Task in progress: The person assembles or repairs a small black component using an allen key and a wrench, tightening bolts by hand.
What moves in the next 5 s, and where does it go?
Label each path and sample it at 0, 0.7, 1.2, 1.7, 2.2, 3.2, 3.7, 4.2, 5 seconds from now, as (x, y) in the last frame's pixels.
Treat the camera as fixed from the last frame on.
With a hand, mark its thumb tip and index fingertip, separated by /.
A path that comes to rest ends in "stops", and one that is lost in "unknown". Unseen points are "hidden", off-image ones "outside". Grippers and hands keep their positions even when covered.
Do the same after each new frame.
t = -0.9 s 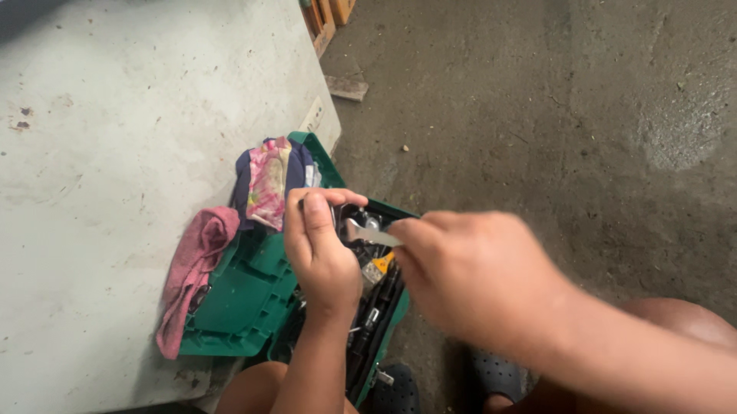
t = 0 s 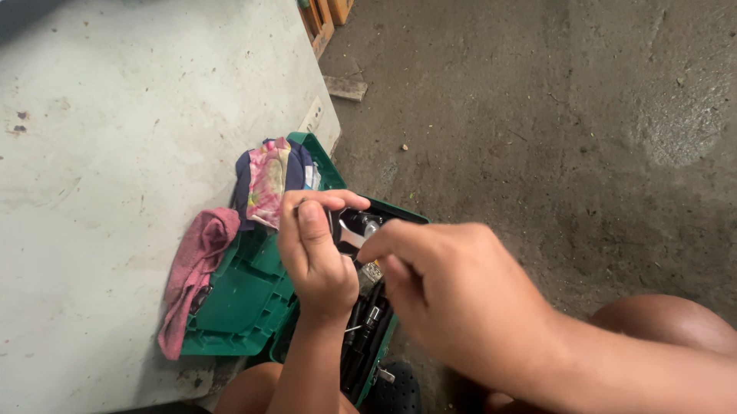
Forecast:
silver open-end wrench: (362, 243) (381, 233) (388, 228) (387, 180) (393, 170) (405, 156) (390, 163) hidden (643, 115)
small black light unit with metal bracket: (334, 225) (355, 231) (359, 229) (343, 226) (383, 214) (411, 194) (414, 202) (427, 203) (504, 191)
left hand: (306, 203)/(333, 208) (333, 199)/(358, 215) (340, 200)/(360, 212) (279, 200)/(317, 199) (337, 196)/(364, 199) (377, 193)/(369, 181) (390, 207)/(367, 195) (394, 205)/(370, 189) (458, 170)/(451, 165)
right hand: (388, 266)/(374, 254) (425, 238)/(412, 257) (416, 216)/(390, 214) (385, 223)/(398, 217) (372, 239)/(404, 206) (402, 227)/(425, 183) (411, 223)/(436, 184) (447, 202)/(466, 171) (523, 194)/(543, 174)

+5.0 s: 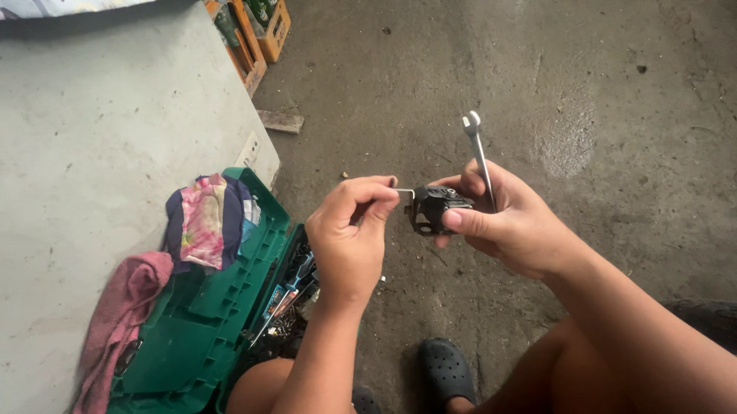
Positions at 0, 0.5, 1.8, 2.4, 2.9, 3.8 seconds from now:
silver open-end wrench: (481, 164) (494, 158) (424, 236) (319, 258) (296, 280) (254, 323)
small black light unit with metal bracket: (438, 210) (440, 208) (335, 226) (275, 249) (271, 247) (252, 239)
left hand: (395, 195)/(387, 191) (398, 190)/(391, 187) (292, 209)/(283, 203) (254, 222)/(248, 217) (247, 219)/(238, 212) (213, 222)/(203, 217)
right hand: (454, 212)/(470, 192) (472, 180)/(482, 189) (427, 204)/(446, 209) (335, 254)/(340, 253) (317, 283)/(321, 284) (339, 268)/(336, 262)

